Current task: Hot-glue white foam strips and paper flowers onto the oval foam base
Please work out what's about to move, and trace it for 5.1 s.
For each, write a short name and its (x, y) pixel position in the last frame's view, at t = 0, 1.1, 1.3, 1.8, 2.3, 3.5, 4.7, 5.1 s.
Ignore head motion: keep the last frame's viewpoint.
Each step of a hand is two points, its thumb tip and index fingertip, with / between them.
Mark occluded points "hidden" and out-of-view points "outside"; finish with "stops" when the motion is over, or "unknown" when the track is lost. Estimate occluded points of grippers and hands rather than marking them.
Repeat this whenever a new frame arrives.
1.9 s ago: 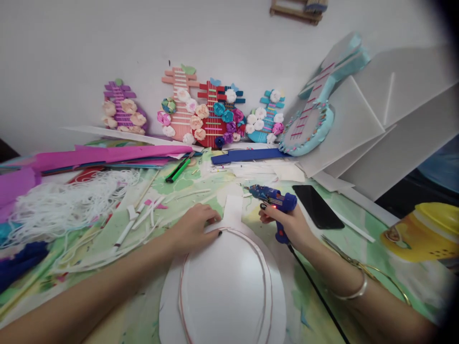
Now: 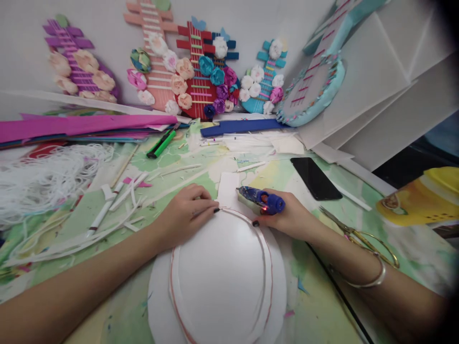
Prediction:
blue hot glue gun: (264, 201) (282, 188) (283, 189) (283, 187) (289, 184) (287, 196) (290, 202) (290, 202)
white oval foam base: (219, 272) (217, 262) (217, 265) (217, 264) (230, 259) (223, 223) stops
long white foam strip: hidden hidden hidden hidden hidden (159, 176) (175, 186) (150, 205)
left hand: (214, 208)/(221, 206) (267, 314)/(285, 296) (260, 319)/(278, 307) (254, 328)/(272, 328) (216, 222)/(220, 205) (158, 171)/(163, 171) (189, 185)/(187, 179) (207, 200)/(205, 190)
right hand: (255, 219)/(262, 209) (260, 194)/(266, 202) (260, 194)/(267, 202) (262, 192)/(269, 202) (281, 199)/(289, 189) (289, 208)/(293, 202) (331, 228)/(329, 222) (253, 249)/(251, 258)

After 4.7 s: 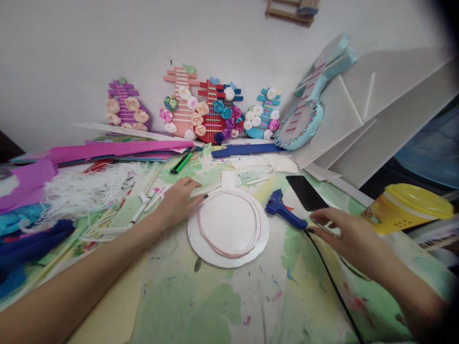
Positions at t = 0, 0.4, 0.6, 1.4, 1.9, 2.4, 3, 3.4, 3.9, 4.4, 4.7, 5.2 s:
blue hot glue gun: (281, 207) (281, 207) (281, 207) (278, 206) (288, 194) (246, 197) (228, 197) (238, 191) (234, 195) (244, 197) (242, 197) (230, 199)
long white foam strip: (194, 194) (174, 208) (175, 208) (168, 208) (164, 210) (163, 211) (161, 212) (162, 212) (162, 211) (167, 208) stops
left hand: (204, 194)/(202, 189) (217, 207)/(215, 199) (214, 205)/(215, 197) (198, 196)/(206, 192) (199, 196)/(203, 197) (197, 195)/(201, 197) (196, 195)/(199, 197) (196, 195)/(199, 197) (196, 195)/(199, 196) (235, 191)/(239, 191) (238, 194)/(240, 192) (229, 193)/(226, 192)
right hand: (312, 229)/(312, 225) (251, 242)/(250, 250) (246, 250)/(247, 257) (287, 218)/(284, 203) (290, 206)/(290, 200) (243, 208)/(246, 215) (227, 208)/(231, 212) (236, 202)/(241, 210) (231, 209)/(232, 210) (239, 215)/(244, 211) (239, 216)/(243, 213) (233, 216)/(238, 216)

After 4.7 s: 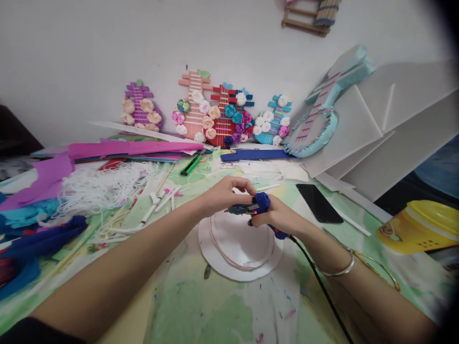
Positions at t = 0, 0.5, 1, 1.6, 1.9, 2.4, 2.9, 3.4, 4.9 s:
blue hot glue gun: (255, 204) (242, 205) (256, 199) (285, 215) (292, 236) (258, 237) (238, 201) (253, 204) (281, 211)
left hand: (253, 201)/(254, 200) (243, 200)/(240, 198) (252, 196)/(252, 194) (282, 212)/(279, 210) (288, 233)/(291, 225) (249, 231)/(252, 215) (235, 198)/(237, 194) (246, 201)/(250, 202) (270, 205)/(279, 206)
right hand: (252, 224)/(256, 221) (244, 223)/(251, 224) (258, 216)/(263, 214) (290, 234)/(299, 232) (300, 261)/(315, 260) (267, 266)/(278, 262) (240, 222)/(243, 221) (253, 224)/(260, 223) (286, 232)/(299, 232)

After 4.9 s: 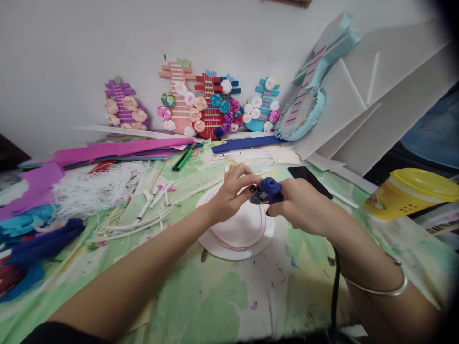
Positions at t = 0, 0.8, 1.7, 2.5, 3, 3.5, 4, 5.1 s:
blue hot glue gun: (267, 192) (251, 198) (284, 218) (287, 207) (280, 208) (264, 186) (250, 192) (239, 219)
left hand: (255, 188)/(265, 188) (245, 191)/(251, 194) (268, 217)/(279, 217) (241, 189)/(281, 203) (243, 186)/(271, 204) (239, 168)/(258, 182) (217, 180)/(227, 185) (277, 249)/(262, 238)
right hand: (273, 211)/(284, 209) (259, 217)/(268, 213) (288, 238)/(302, 241) (293, 234)/(301, 231) (293, 223)/(294, 220) (275, 197)/(276, 194) (250, 204)/(256, 200) (280, 174)/(279, 169)

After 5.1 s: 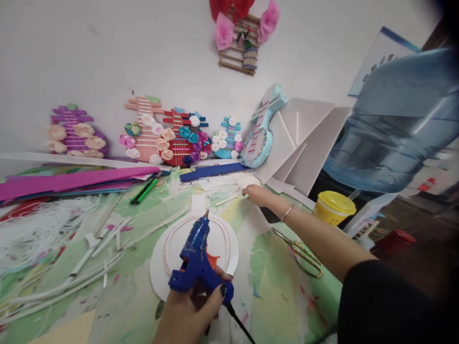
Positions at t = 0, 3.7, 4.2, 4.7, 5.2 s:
blue hot glue gun: (196, 256) (207, 258) (206, 257) (216, 262) (210, 261)
long translucent glue stick: hidden hidden hidden (273, 336) (266, 317)
left hand: (230, 282)/(220, 272) (219, 292)/(199, 302) (219, 293)/(200, 304) (225, 304)/(205, 312) (221, 306)/(199, 314)

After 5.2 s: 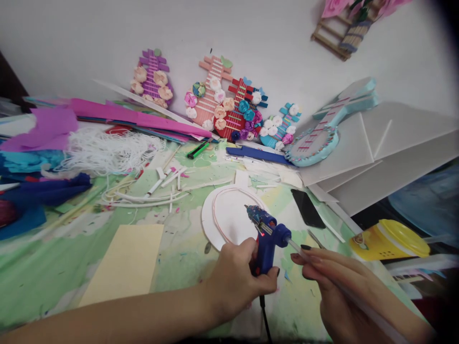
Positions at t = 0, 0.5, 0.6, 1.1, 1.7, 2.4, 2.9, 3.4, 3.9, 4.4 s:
blue hot glue gun: (268, 232) (276, 235) (277, 238) (282, 218) (272, 202) (268, 211) (275, 213) (277, 205) (289, 210) (321, 250)
long translucent glue stick: (362, 306) (352, 316) (352, 315) (375, 232) (366, 182) (368, 195) (368, 204) (358, 206) (389, 229) outside
left hand: (275, 273)/(255, 269) (280, 277)/(260, 270) (280, 286)/(264, 273) (277, 271)/(276, 286) (215, 186)/(212, 200) (222, 200)/(221, 210) (226, 207)/(221, 215) (224, 205)/(222, 214) (222, 203)/(219, 217) (224, 201)/(213, 219)
right hand: (318, 278)/(305, 266) (293, 267)/(309, 239) (273, 266)/(273, 246) (280, 226)/(274, 234) (272, 213)/(270, 223) (264, 220)/(277, 231) (275, 222)/(275, 232) (273, 210)/(277, 222) (281, 217)/(288, 227) (318, 260)/(319, 256)

